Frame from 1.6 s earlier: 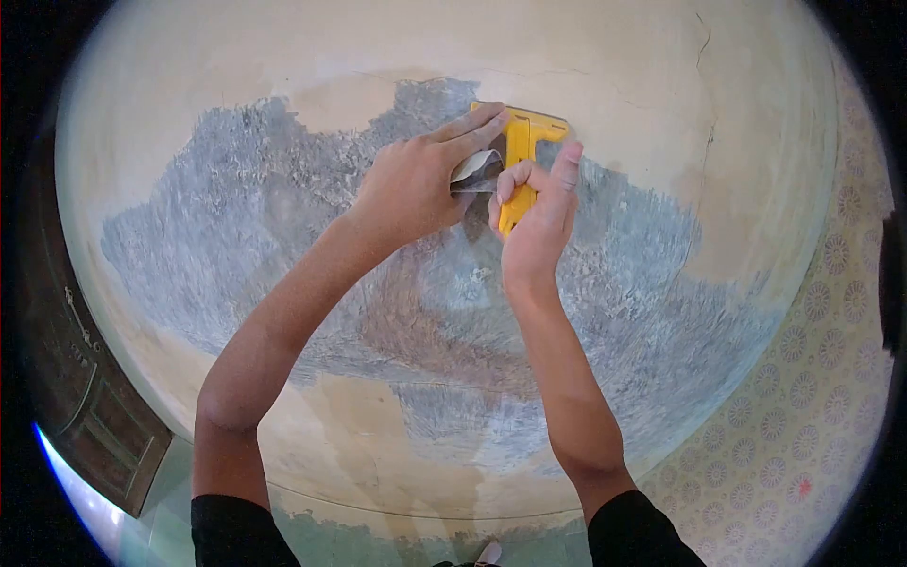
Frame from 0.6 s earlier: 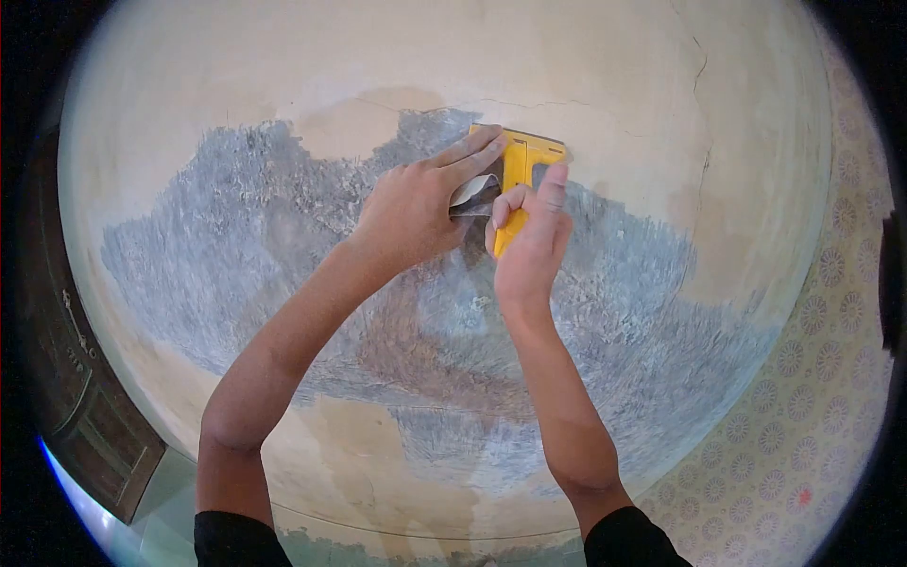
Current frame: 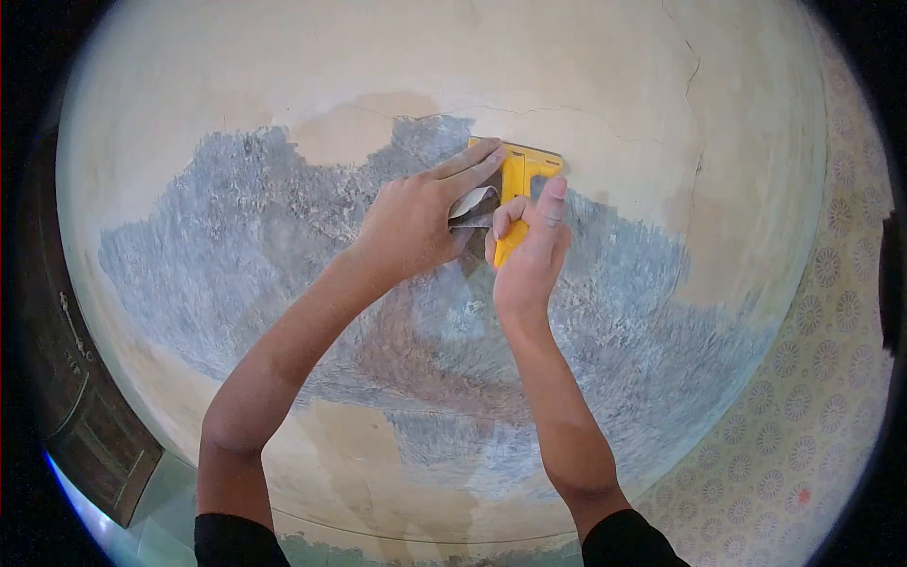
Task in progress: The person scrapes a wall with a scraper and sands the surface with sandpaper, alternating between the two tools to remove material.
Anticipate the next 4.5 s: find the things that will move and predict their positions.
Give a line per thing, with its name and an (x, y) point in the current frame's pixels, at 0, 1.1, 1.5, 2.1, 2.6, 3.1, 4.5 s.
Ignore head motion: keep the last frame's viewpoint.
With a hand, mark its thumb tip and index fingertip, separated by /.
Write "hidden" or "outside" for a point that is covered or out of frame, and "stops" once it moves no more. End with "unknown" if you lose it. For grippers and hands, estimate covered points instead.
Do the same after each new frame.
right hand: (572, 186)/(504, 240) (591, 190)/(516, 248) (578, 183)/(511, 242) (576, 185)/(513, 249) (575, 176)/(513, 244) stops

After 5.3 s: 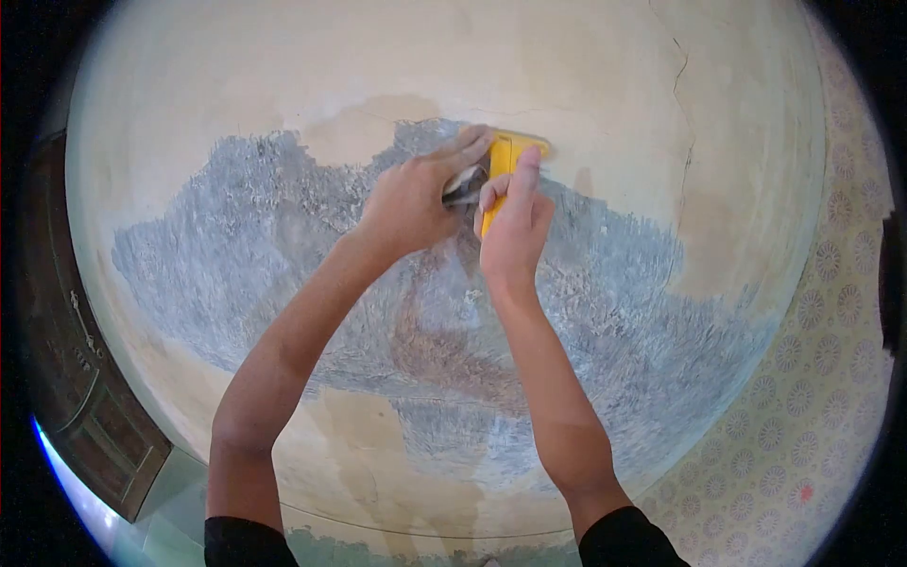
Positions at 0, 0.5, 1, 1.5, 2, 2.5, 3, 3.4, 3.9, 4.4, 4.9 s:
yellow scraper: (502, 164) (511, 168) (506, 178) (509, 176) (512, 181) (513, 176) (515, 172) (512, 171) stops
left hand: (458, 199)/(487, 135) (465, 211)/(494, 148) (464, 214)/(492, 152) (466, 214)/(496, 150) (467, 216)/(500, 154) (471, 213)/(500, 152) (473, 206)/(502, 147) (470, 205)/(498, 146) stops
right hand: (540, 152)/(491, 216) (558, 154)/(507, 220) (548, 168)/(498, 232) (551, 164)/(505, 230) (553, 169)/(504, 234) (557, 165)/(508, 231) (563, 164)/(513, 231) (556, 161)/(511, 224) (543, 159)/(501, 223) (548, 158)/(507, 227) (557, 160)/(507, 225)

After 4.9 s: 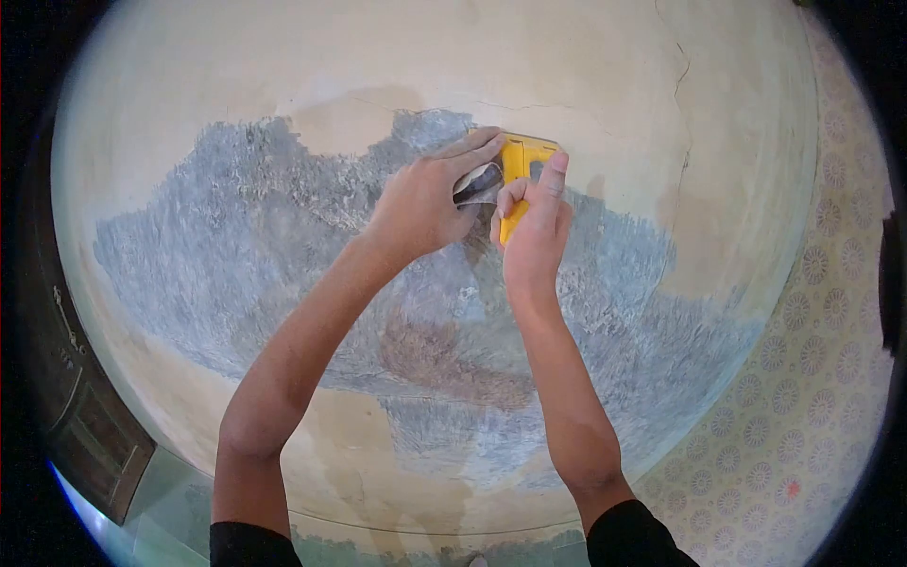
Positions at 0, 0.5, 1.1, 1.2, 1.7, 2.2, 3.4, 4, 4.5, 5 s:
yellow scraper: (514, 167) (518, 174) (510, 303) (501, 413) (534, 517) (452, 539) outside (489, 284) (471, 237) (492, 237)
folded sandpaper: (478, 184) (481, 188) (450, 326) (404, 436) (357, 532) (417, 547) outside (422, 333) (454, 299) (474, 308)
left hand: (468, 199)/(500, 137) (479, 204)/(503, 144) (457, 334)/(484, 279) (415, 438)/(435, 399) (368, 534)/(362, 532) (443, 548)/(438, 548) outside (466, 353)/(457, 313) (466, 250)/(477, 245) (480, 258)/(499, 273)
right hand: (570, 158)/(512, 222) (578, 163)/(515, 223) (503, 341)/(497, 371) (493, 448)/(495, 467) (511, 526)/(519, 539) outside outside (436, 396)/(442, 356) (426, 261)/(426, 212) (460, 283)/(464, 230)

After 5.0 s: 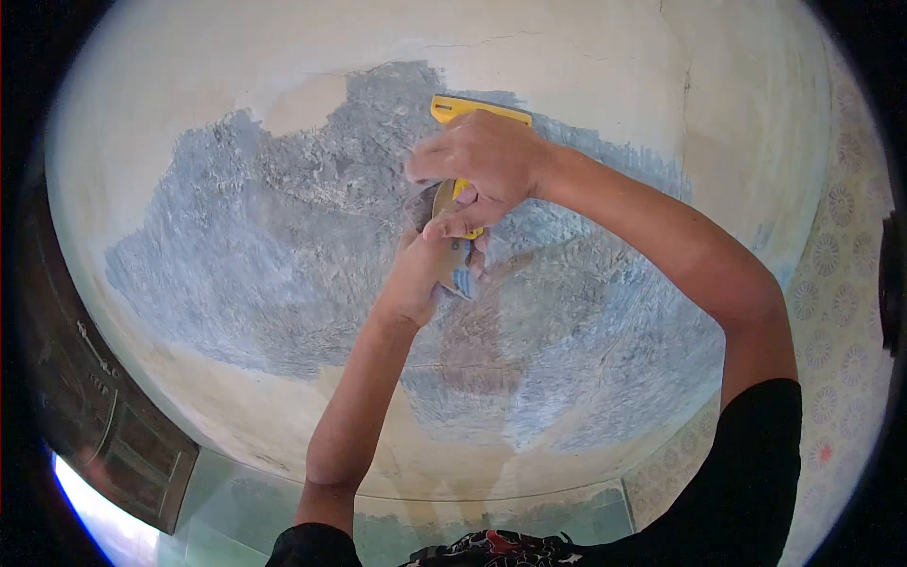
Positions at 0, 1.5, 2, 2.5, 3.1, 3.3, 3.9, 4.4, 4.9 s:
yellow scraper: (463, 184) (460, 151) (475, 136) (480, 138) (474, 131) (477, 137) (480, 129) stops
folded sandpaper: (453, 266) (476, 255) (485, 260) (492, 264) (485, 260) (494, 268) (498, 262) stops
left hand: (450, 210)/(480, 224) (458, 172)/(483, 190) (466, 169)/(478, 185) (467, 166)/(484, 186) (461, 156)/(475, 174) (468, 163)/(485, 186) (471, 156)/(483, 175) (477, 160)/(491, 181) (477, 164)/(492, 189)
right hand: (431, 241)/(433, 182) (401, 179)/(441, 152) (397, 172)/(440, 155) (397, 171)/(439, 161) (392, 155)/(438, 147) (401, 170)/(444, 158) (397, 147)/(443, 145) (402, 154)/(445, 146) (405, 164)/(443, 153)

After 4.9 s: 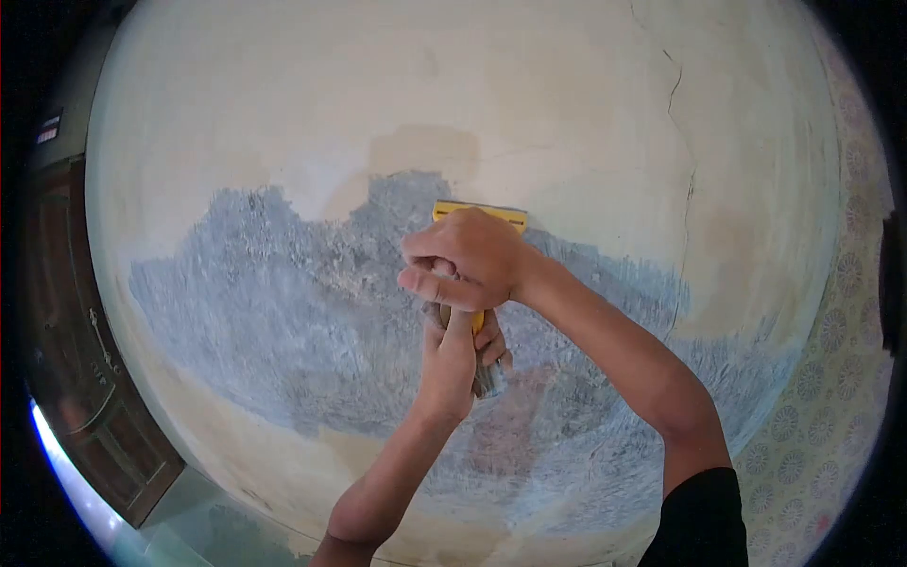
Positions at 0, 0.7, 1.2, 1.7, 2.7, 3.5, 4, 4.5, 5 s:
yellow scraper: (479, 251) (479, 241) (486, 241) (500, 236) (507, 225) (516, 225) stops
left hand: (472, 285)/(485, 307) (468, 295)/(481, 312) (456, 295)/(475, 312) (465, 297)/(483, 314) (457, 280)/(470, 309) (466, 278)/(478, 302) (471, 287)/(483, 303) (467, 284)/(483, 311) (472, 293)/(486, 316)
right hand: (409, 281)/(445, 270) (415, 291)/(444, 287) (420, 297)/(455, 291) (422, 296)/(448, 290) (414, 275)/(429, 275) (425, 273)/(445, 271) (433, 278)/(442, 275) (435, 288)/(450, 279) (432, 287)/(443, 282)

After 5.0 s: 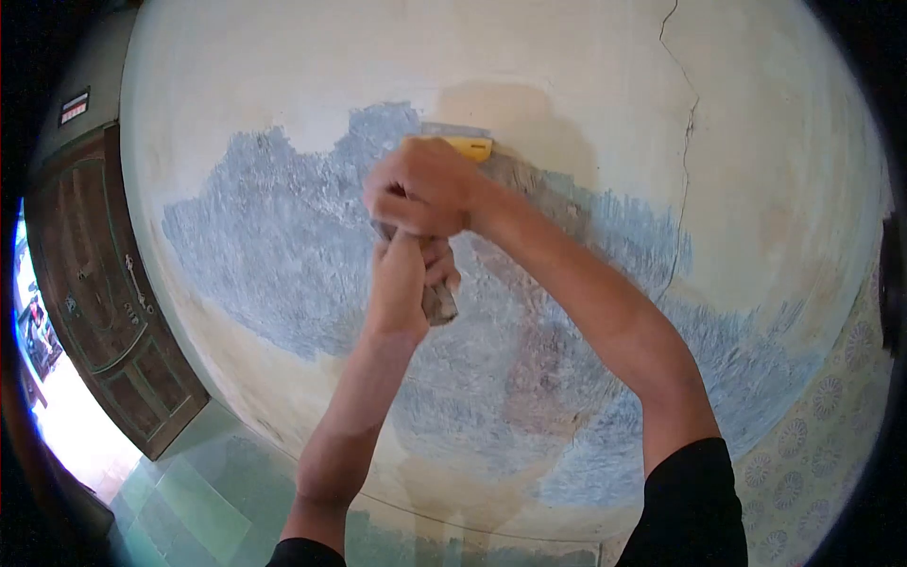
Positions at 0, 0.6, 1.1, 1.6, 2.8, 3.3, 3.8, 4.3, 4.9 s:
yellow scraper: (463, 150) (465, 146) (459, 141) (463, 136) (469, 139) (471, 131) (474, 126) (475, 135) (476, 136)
folded sandpaper: (438, 301) (432, 295) (431, 290) (425, 282) (438, 286) (430, 276) (438, 272) (445, 284) (443, 285)
left hand: (416, 209)/(429, 233) (415, 197)/(421, 229) (413, 202)/(420, 230) (411, 192)/(418, 221) (415, 191)/(423, 219) (418, 181)/(425, 212) (425, 173)/(432, 191) (423, 188)/(432, 214) (421, 173)/(429, 201)
right hand: (370, 200)/(394, 199) (373, 193)/(391, 193) (370, 201)/(394, 197) (368, 191)/(389, 193) (374, 187)/(395, 189) (373, 183)/(396, 183) (380, 169)/(403, 169) (381, 186)/(407, 185) (379, 171)/(405, 171)

